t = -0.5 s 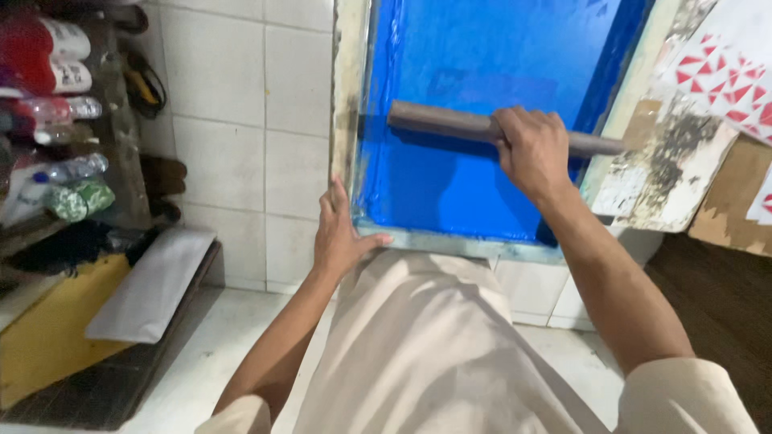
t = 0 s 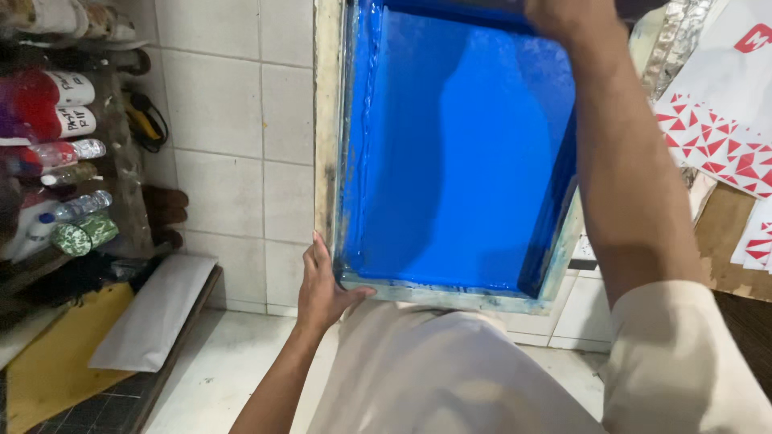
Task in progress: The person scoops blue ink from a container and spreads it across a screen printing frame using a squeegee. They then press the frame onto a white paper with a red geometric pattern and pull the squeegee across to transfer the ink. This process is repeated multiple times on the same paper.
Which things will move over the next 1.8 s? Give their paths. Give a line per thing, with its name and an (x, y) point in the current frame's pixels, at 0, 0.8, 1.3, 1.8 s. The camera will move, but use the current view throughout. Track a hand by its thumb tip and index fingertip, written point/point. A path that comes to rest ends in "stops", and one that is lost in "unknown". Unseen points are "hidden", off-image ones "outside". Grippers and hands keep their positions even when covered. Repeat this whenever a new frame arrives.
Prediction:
wooden squeegee: (567, 6) (496, 98) (456, 281) (445, 308)
left hand: (376, 300)/(313, 242) (375, 298)/(313, 240) (370, 307)/(313, 243) (326, 243)/(326, 230)
right hand: (490, 26)/outside (505, 116)/(491, 103) (453, 287)/(442, 277) (496, 293)/(514, 266)

